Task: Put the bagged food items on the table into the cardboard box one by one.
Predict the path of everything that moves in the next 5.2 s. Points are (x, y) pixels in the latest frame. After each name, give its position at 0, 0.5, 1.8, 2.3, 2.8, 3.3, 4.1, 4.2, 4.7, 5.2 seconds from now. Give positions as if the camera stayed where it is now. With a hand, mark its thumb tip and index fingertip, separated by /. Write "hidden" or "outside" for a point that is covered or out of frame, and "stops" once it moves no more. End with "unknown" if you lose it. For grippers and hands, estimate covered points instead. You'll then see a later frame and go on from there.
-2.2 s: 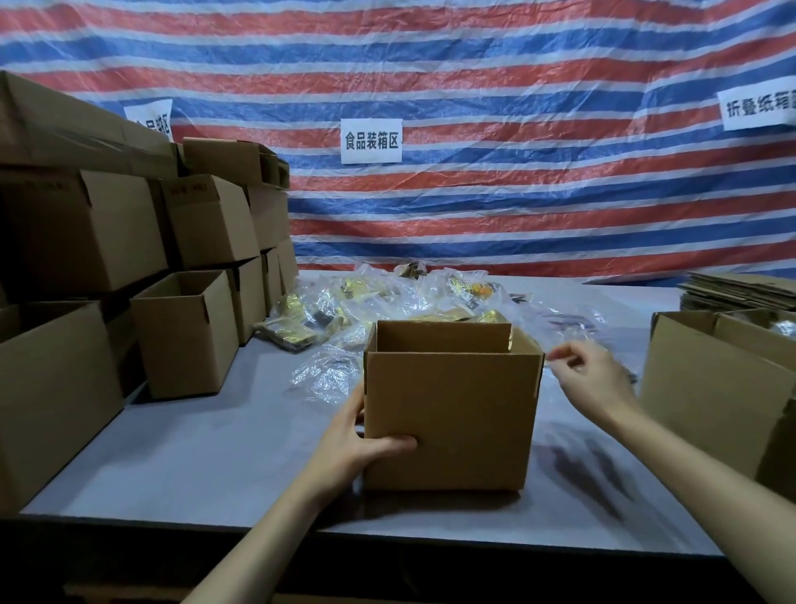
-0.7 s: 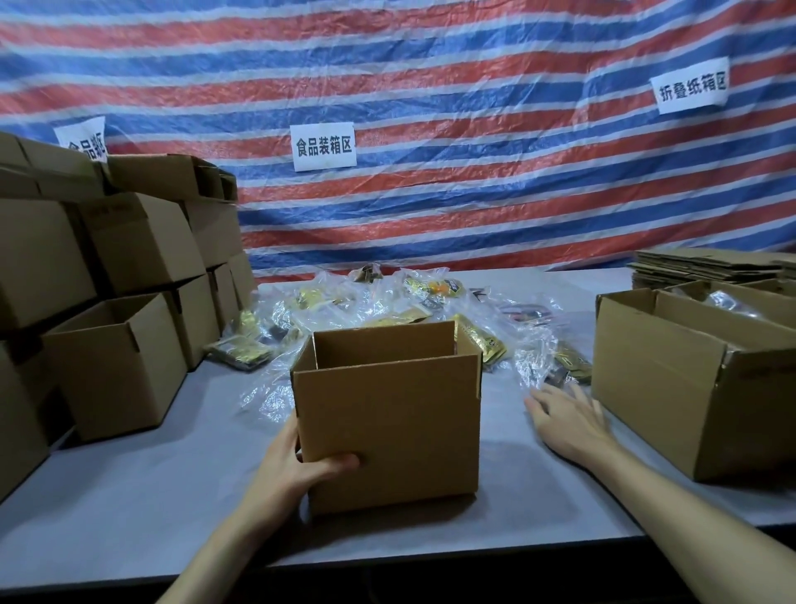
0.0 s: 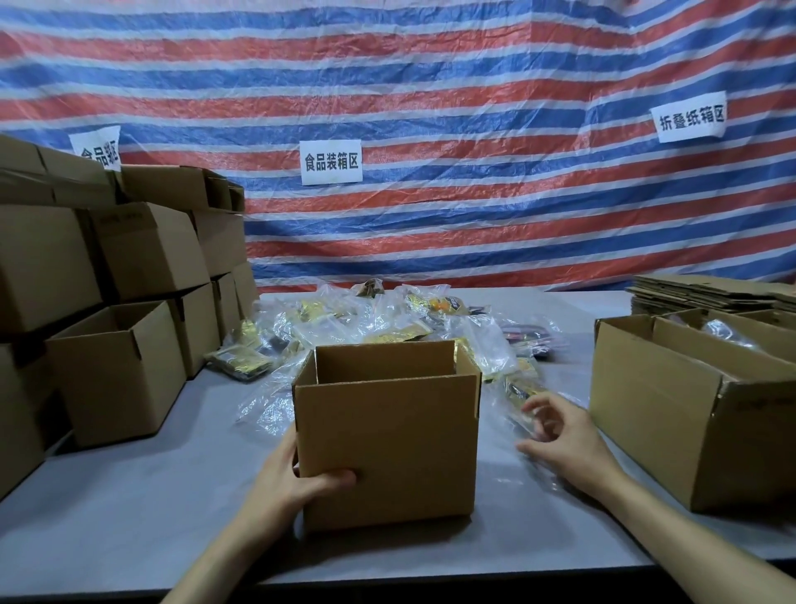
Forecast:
open brown cardboard box: (388, 438) (383, 438) (372, 444) (371, 443) (376, 447) (378, 452) (378, 452) (379, 455) (378, 457) (367, 455)
clear bag of gold snack packets: (522, 392) (518, 380) (385, 271) (371, 359) (377, 366) (363, 370) (336, 384) (344, 387) (356, 387) (332, 386)
right hand: (519, 449)/(519, 420) (527, 404)/(519, 409) (451, 190)/(433, 191) (393, 320)/(382, 331) (424, 343)/(406, 366) (430, 367)/(427, 381) (348, 360)/(367, 418) (353, 367)/(379, 418) (385, 417)/(398, 427) (401, 377)/(414, 350)

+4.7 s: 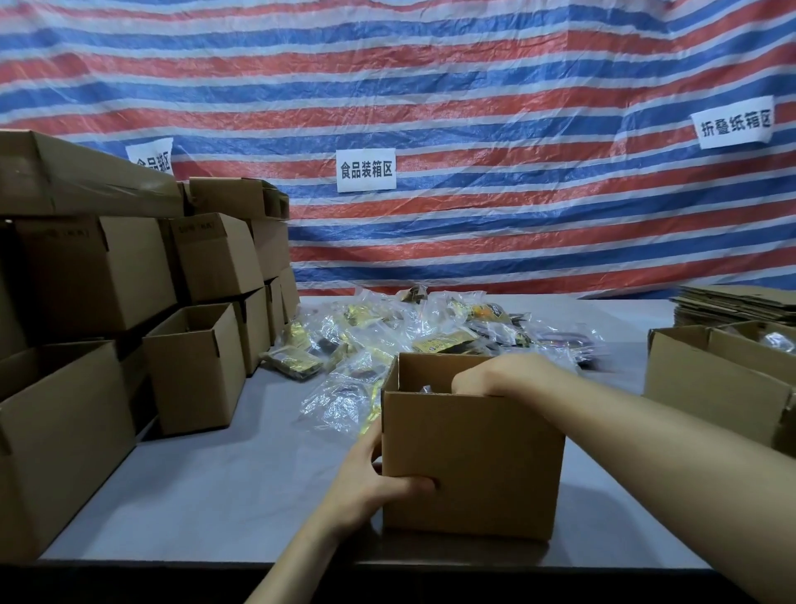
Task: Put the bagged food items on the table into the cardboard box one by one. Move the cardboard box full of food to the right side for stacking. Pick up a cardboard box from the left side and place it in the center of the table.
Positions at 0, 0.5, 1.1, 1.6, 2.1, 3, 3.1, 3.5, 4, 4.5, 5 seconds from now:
open brown cardboard box: (471, 451) (463, 446) (525, 440) (657, 436) (674, 425) (665, 418) stops
clear bag of gold snack packets: (427, 389) (409, 385) (508, 391) (622, 363) (648, 373) (638, 363) stops
open brown cardboard box: (60, 446) (60, 446) (60, 446) (60, 446) (60, 446) (60, 446) (60, 446) outside (108, 458) (389, 449) (402, 439)
left hand: (430, 490)/(413, 425) (428, 491)/(410, 425) (491, 467)/(464, 455) (687, 502)/(606, 418) (748, 499)/(641, 418) (389, 396)/(392, 400) (306, 377)/(305, 381) (40, 443)/(47, 416) (198, 448)/(211, 440) (345, 446)/(382, 440) (376, 496)/(333, 389)
right hand: (449, 417)/(459, 428) (482, 380)/(485, 355) (604, 473)/(604, 396) (750, 429)/(734, 370) (749, 413)/(750, 394) (501, 374)/(502, 351) (464, 378)/(469, 363) (395, 403)/(400, 398) (431, 407)/(431, 387) (468, 437)/(474, 336) (461, 494)/(457, 417)

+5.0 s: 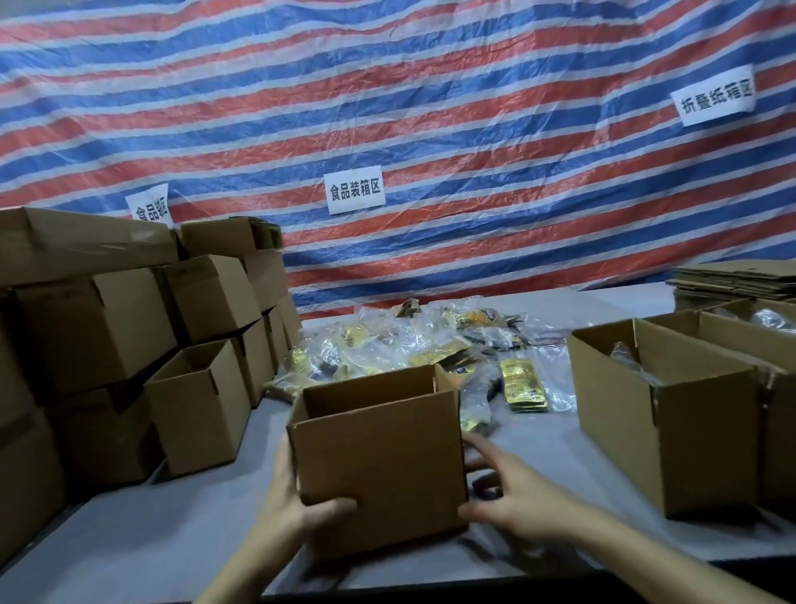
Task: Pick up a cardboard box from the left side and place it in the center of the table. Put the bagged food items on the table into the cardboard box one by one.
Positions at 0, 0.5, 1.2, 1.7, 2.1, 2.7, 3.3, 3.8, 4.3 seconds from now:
open brown cardboard box: (378, 463) (398, 451) (401, 451) (399, 452) stops
clear bag of gold and orange snack packets: (473, 376) (473, 376) (493, 391) (507, 383) (503, 387) (495, 368) (451, 286) (439, 304) (413, 313)
left hand: (366, 519)/(324, 415) (381, 507)/(357, 444) (385, 506)/(357, 448) (379, 506)/(358, 452) (380, 507)/(360, 453) (385, 497)/(356, 436) (384, 499)/(354, 431) (385, 494)/(350, 422) (384, 492)/(349, 420)
right hand: (458, 507)/(450, 429) (495, 436)/(482, 396) (486, 403)/(490, 382) (546, 382)/(546, 365) (515, 394)/(519, 382) (491, 338)/(478, 349) (453, 189)/(451, 226) (406, 226)/(410, 250) (391, 249)/(387, 285)

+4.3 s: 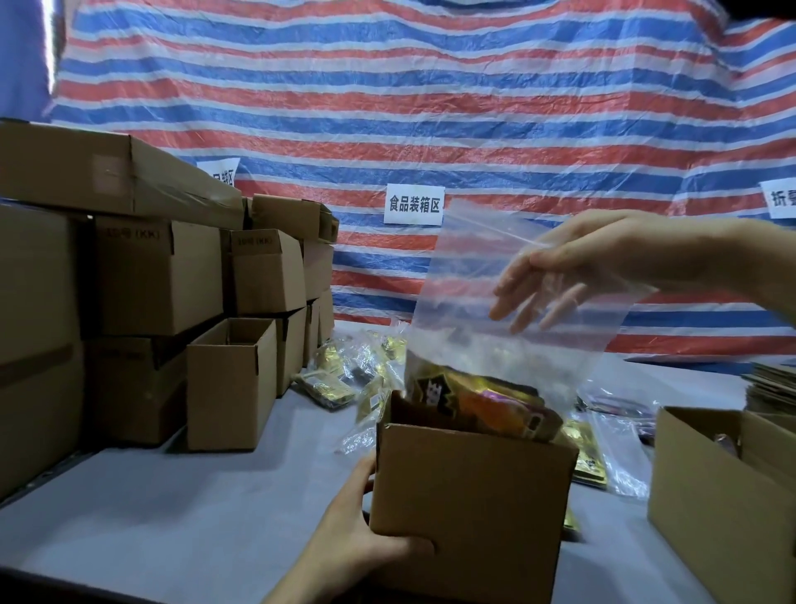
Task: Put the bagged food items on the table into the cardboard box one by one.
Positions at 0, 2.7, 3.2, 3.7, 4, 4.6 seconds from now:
open brown cardboard box: (473, 504) hidden hidden (446, 500) stops
clear bag of gold and orange snack packets: (498, 342) (518, 389) stops
clear zip bag of gold snack packets: (571, 524) hidden hidden (581, 485) (589, 480) (564, 530)

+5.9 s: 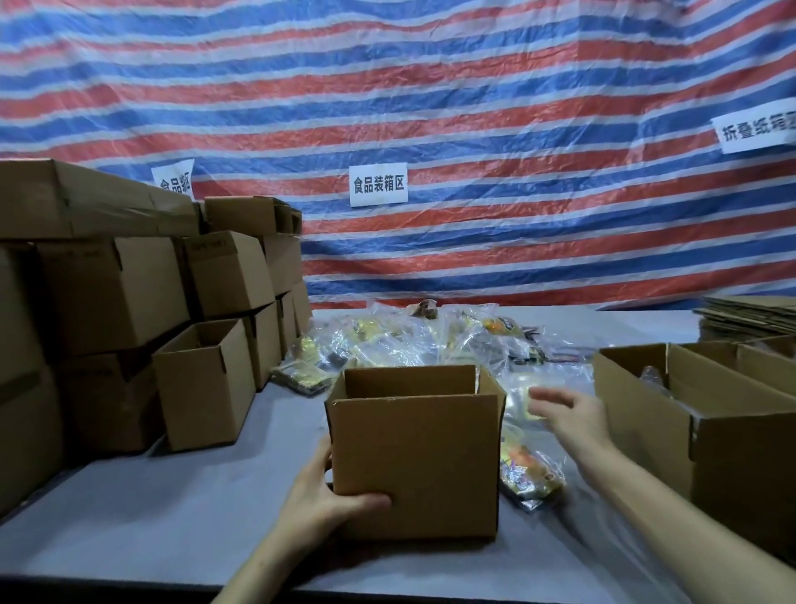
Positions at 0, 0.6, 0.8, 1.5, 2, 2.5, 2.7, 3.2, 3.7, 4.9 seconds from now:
clear zip bag of gold snack packets: (530, 455) (533, 452) (529, 434) (529, 313) (493, 264) (436, 264) (429, 284) (414, 289) (404, 286) (408, 360)
right hand: (527, 407)/(525, 391) (554, 389)/(555, 380) (546, 361)/(550, 363) (549, 214)/(534, 216) (519, 147)/(508, 145) (467, 165)/(453, 161) (449, 184)/(438, 183) (429, 182)/(422, 185) (420, 172)/(410, 173) (432, 333)/(430, 338)

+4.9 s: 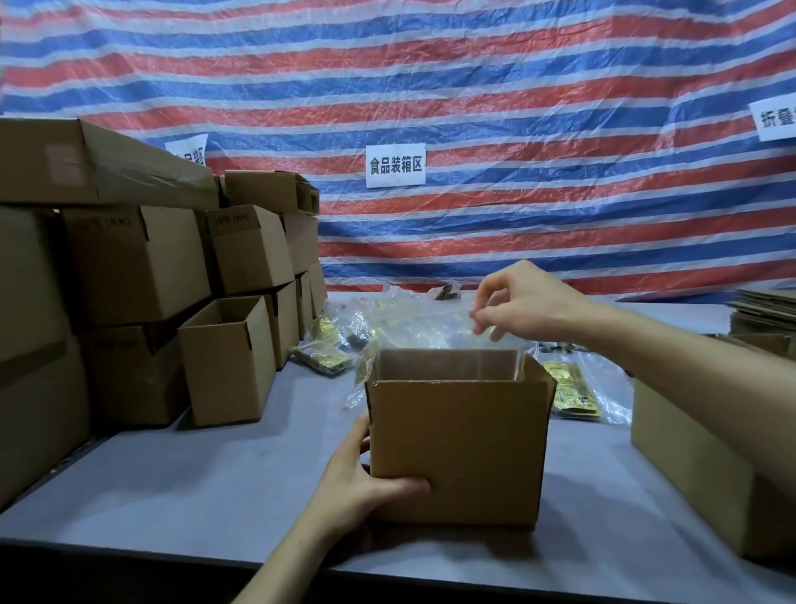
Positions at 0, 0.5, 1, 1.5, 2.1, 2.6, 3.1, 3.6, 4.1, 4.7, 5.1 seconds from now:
open brown cardboard box: (458, 440) (457, 442) (455, 440) (456, 439) (456, 440) (457, 439) (455, 439) (453, 442) (451, 441) (527, 463) (555, 464)
clear zip bag of gold snack packets: (448, 342) (447, 356) (434, 355) (437, 357) (463, 375) (452, 374) (441, 373) hidden hidden hidden hidden
left hand: (425, 491)/(399, 416) (422, 496)/(399, 421) (427, 495)/(400, 424) (428, 494)/(401, 422) (430, 489)/(400, 418) (427, 488)/(399, 417) (427, 489)/(399, 422) (426, 492)/(399, 425) (423, 492)/(398, 431) (492, 498)/(469, 494) (500, 501)/(471, 476)
right hand: (473, 315)/(472, 321) (490, 338)/(492, 357) (471, 349)/(472, 360) (419, 347)/(427, 364) (425, 362)/(441, 351) (413, 350)/(427, 383) (442, 368)/(434, 368) (416, 354)/(429, 388) (476, 386)/(495, 364) (625, 471)/(631, 458) (680, 485)/(636, 468)

